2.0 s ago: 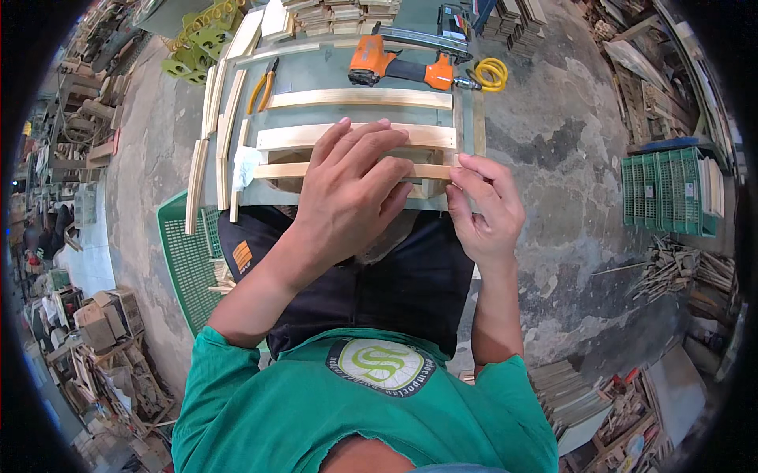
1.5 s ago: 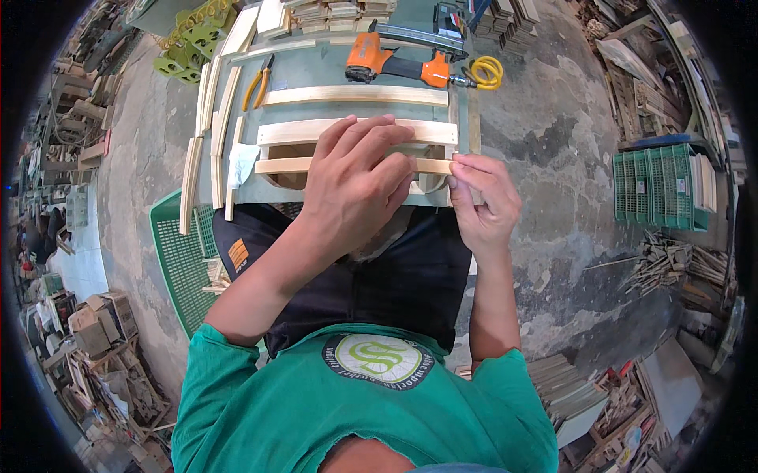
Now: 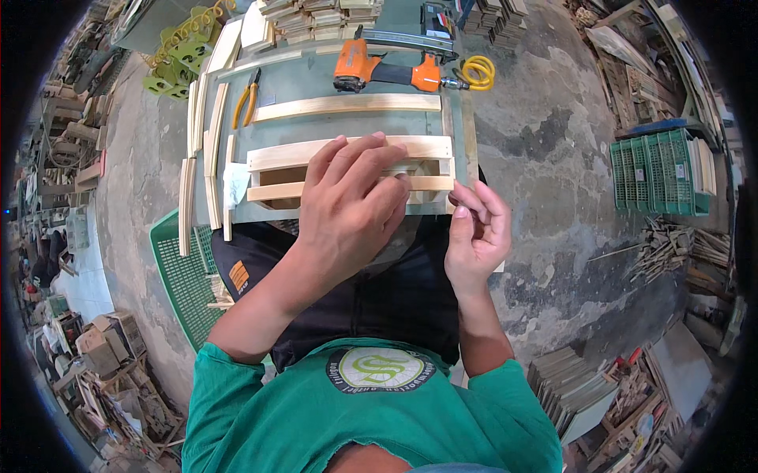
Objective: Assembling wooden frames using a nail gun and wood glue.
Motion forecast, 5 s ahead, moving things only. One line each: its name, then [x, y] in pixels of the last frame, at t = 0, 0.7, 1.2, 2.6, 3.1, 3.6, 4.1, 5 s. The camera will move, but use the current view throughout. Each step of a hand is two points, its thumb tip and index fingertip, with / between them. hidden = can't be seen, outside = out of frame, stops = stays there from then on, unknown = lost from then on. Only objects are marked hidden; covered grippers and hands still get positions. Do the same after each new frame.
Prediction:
orange pneumatic nail gun: [386, 69] [382, 63] [537, 140] [509, 233] [489, 104] [383, 81] [387, 89] [387, 89]
wooden crate frame: [349, 166] [349, 169] [352, 172] [350, 173] [350, 168] [320, 172] [294, 175] [326, 169]
thin wooden slat: [351, 187] [353, 190] [353, 194] [355, 192] [354, 190] [331, 190] [298, 188] [344, 189]
left hand: [397, 191]/[396, 188] [396, 194]/[398, 191] [401, 194]/[395, 195] [404, 196]/[400, 193] [401, 205]/[403, 186] [271, 232]/[248, 217] [300, 205]/[268, 190] [298, 209]/[279, 200]
right hand: [459, 206]/[477, 181] [393, 83]/[380, 55] [539, 163]/[539, 146] [507, 275]/[501, 258] [485, 142]/[492, 122] [398, 107]/[384, 73] [291, 205]/[274, 181] [283, 200]/[273, 190]

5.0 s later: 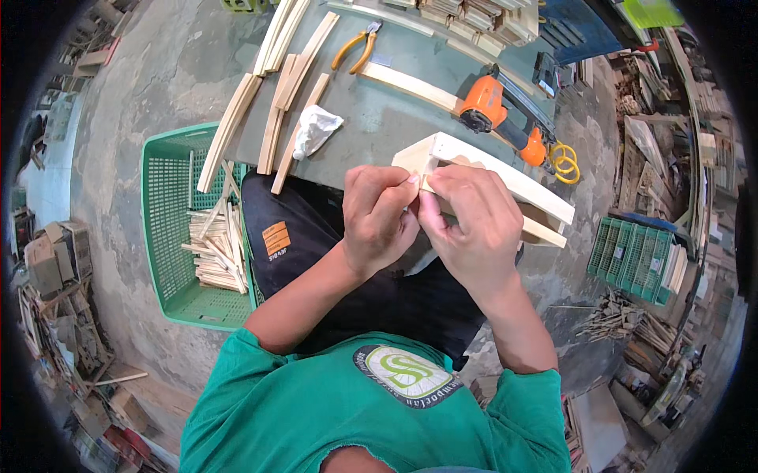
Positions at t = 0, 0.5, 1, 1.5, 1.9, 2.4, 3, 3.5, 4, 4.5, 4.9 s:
orange pneumatic nail gun: [503, 118] [503, 118] [503, 118] [503, 118] [500, 114] [513, 111] [617, 339] [511, 288] [507, 276] [535, 283] [657, 188]
wooden crate frame: [491, 189] [490, 188] [492, 190] [497, 188] [495, 192] [493, 193] [489, 186] [448, 157] [447, 155] [452, 159] [494, 189]
thin wooden slat: [503, 216] [492, 209] [493, 210] [495, 210] [494, 211] [495, 214] [496, 208] [439, 179] [440, 178] [444, 183] [498, 210]
left hand: [412, 200]/[415, 188] [413, 194]/[414, 182] [441, 204]/[415, 182] [450, 187]/[410, 175] [447, 187]/[408, 174] [454, 192]/[410, 175] [455, 186]/[413, 171] [468, 192]/[420, 175] [465, 193]/[422, 172] [470, 192]/[421, 178] [456, 189]/[417, 176]
right hand: [429, 193]/[441, 184] [471, 217]/[478, 203] [470, 218]/[474, 208] [476, 222]/[481, 206] [519, 147]/[524, 104] [534, 140]/[527, 89] [600, 394]/[585, 370] [478, 335]/[467, 353] [464, 321]/[459, 341] [502, 339]/[493, 333] [633, 221]/[655, 169]

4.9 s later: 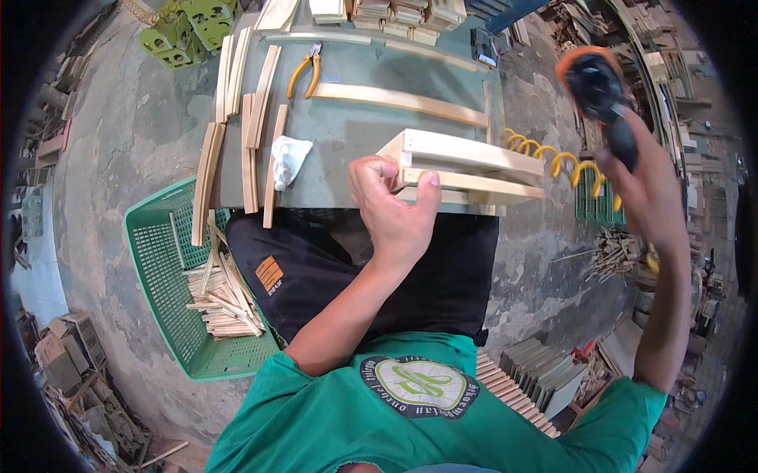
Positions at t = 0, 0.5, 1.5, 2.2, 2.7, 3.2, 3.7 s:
orange pneumatic nail gun: [610, 118] [440, 85] [463, 92] stops
wooden crate frame: [464, 166] [488, 168] [484, 146] [442, 152] [451, 153] stops
thin wooden slat: [474, 183] [487, 185] [455, 177] [422, 183] stops
white plastic glue bag: [289, 158] [289, 158] [289, 158] [286, 157] [380, 242] [454, 225] [435, 161]
left hand: [431, 176]/[393, 174] [450, 214]/[463, 152] [380, 201]/[359, 180] [281, 171]/[270, 162] [360, 247]/[375, 239] [360, 254]/[358, 250] [291, 235]/[288, 232]
right hand: [595, 153]/[602, 102] [451, 105]/[449, 73] [514, 143]/[512, 113] [466, 146]/[453, 117] [438, 227]/[451, 171] [440, 209]/[433, 193] [408, 155]/[411, 148]

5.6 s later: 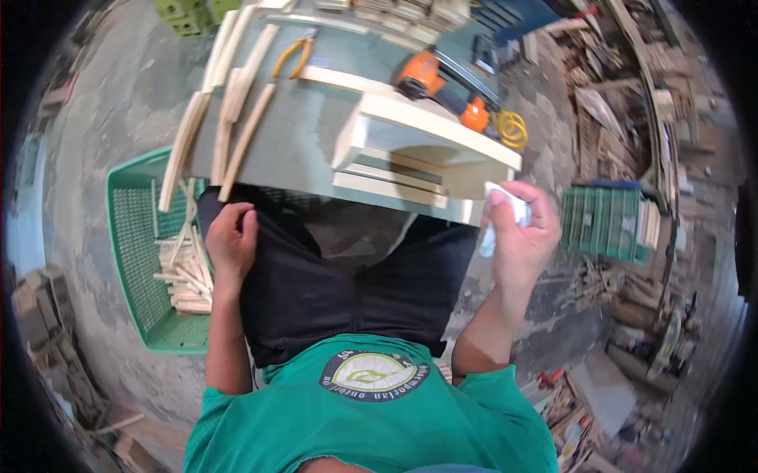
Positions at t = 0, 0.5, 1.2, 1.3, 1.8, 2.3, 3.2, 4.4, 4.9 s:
white plastic glue bag: [505, 210] [525, 207] [524, 212] [518, 219] [308, 226] [275, 149] stops
thin wooden slat: [245, 141] [245, 141] [245, 141] [245, 141] [244, 141] [249, 130] [481, 255] [450, 158] [441, 159]
left hand: [251, 211]/[250, 206] [255, 209]/[252, 204] [257, 206]/[255, 202] [257, 206]/[255, 202] [234, 183]/[227, 178] [238, 174]/[229, 171] [362, 261]/[385, 249] [346, 121]/[346, 129] [343, 123]/[343, 137]
right hand: [490, 191]/[495, 183] [513, 193]/[514, 191] [509, 200]/[510, 198] [504, 208]/[506, 205] [312, 230]/[309, 192] [281, 229]/[277, 212] [514, 234]/[512, 212] [510, 183]/[510, 179] [510, 183]/[513, 179]

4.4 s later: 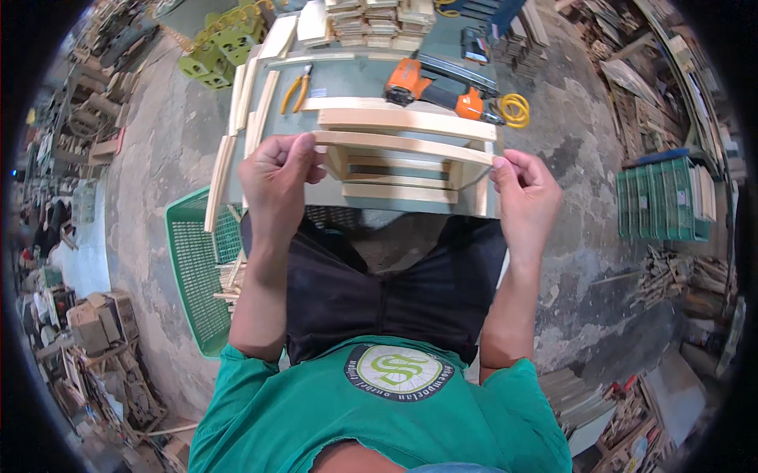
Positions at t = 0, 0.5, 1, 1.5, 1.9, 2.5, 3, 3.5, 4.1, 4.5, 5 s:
left hand: [306, 135]/[314, 142] [313, 138]/[321, 149] [317, 140]/[321, 159] [315, 140]/[315, 159] [311, 137]/[313, 154] [458, 169]/[464, 155] [464, 172]/[472, 162] [468, 171]/[469, 164] [467, 172]/[466, 166] [474, 172]/[470, 164] [468, 170]/[462, 164]
right hand: [499, 159]/[502, 155] [499, 158]/[505, 155] [500, 159]/[504, 155] [496, 158]/[500, 155] [494, 158]/[496, 155] [471, 176]/[488, 160] [464, 175]/[485, 166] [463, 174]/[483, 166] [469, 175]/[489, 159] stops

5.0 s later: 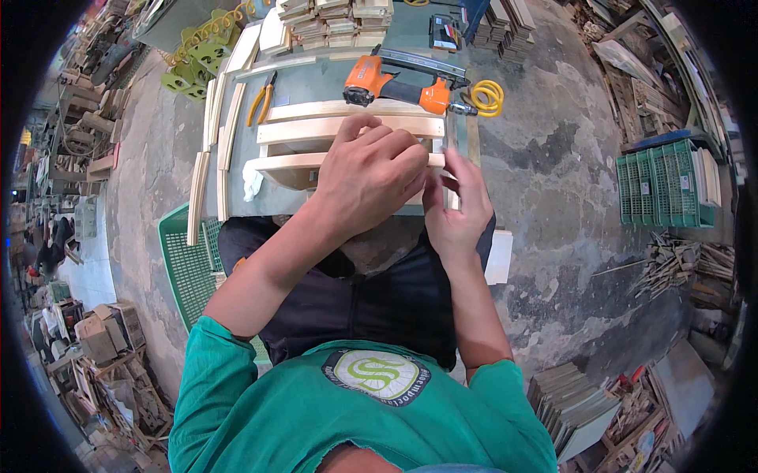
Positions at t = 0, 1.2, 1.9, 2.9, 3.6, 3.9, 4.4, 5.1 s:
wooden crate frame: [346, 147] [346, 145] [351, 143] [348, 143] [348, 143] [347, 146] [351, 143] [381, 137]
thin wooden slat: [349, 160] [348, 159] [349, 161] [350, 162] [349, 162] [349, 162] [351, 164] [366, 160]
left hand: [420, 171]/[410, 166] [422, 168]/[409, 167] [420, 170]/[409, 169] [419, 170]/[411, 168] [421, 171]/[411, 167] [418, 172]/[410, 171] [420, 176]/[416, 172] [400, 174]/[405, 166]
right hand: [432, 178]/[444, 152] [430, 193]/[446, 160] [429, 192]/[440, 163] [444, 189]/[444, 166] [461, 159]/[459, 143] [420, 98]/[424, 68] [449, 98]/[440, 87] [432, 193]/[432, 168]

